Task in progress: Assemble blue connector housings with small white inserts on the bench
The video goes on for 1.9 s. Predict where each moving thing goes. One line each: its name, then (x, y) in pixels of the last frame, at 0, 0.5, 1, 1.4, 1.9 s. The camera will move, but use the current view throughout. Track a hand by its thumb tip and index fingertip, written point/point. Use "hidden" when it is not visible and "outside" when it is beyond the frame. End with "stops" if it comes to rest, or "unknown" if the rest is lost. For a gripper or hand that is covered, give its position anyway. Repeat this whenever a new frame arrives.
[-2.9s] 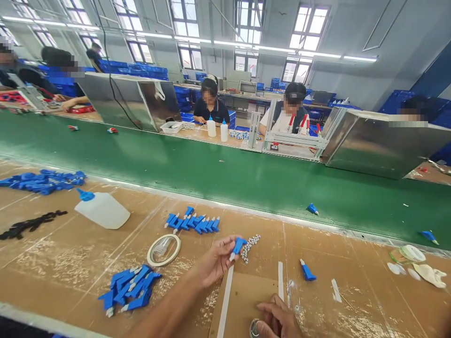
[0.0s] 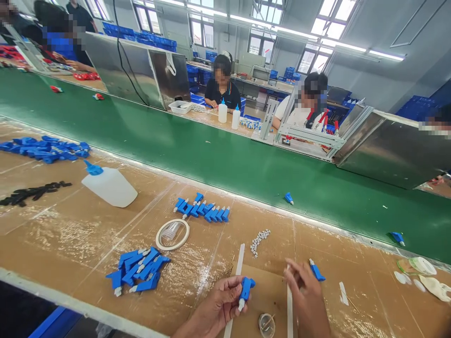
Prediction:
blue connector housing with white tip: (245, 290) (247, 278) (242, 275) (240, 278) (241, 279)
blue connector housing with white tip: (289, 198) (284, 195) (298, 261) stops
left hand: (245, 287)/(250, 283) (243, 273)/(249, 273) (239, 272)/(245, 266) (237, 274)/(244, 269) (237, 276)/(244, 272)
right hand: (286, 268)/(282, 260) (282, 197)/(284, 194) (294, 244)/(285, 235) (269, 233)/(268, 233) (269, 233)/(273, 236)

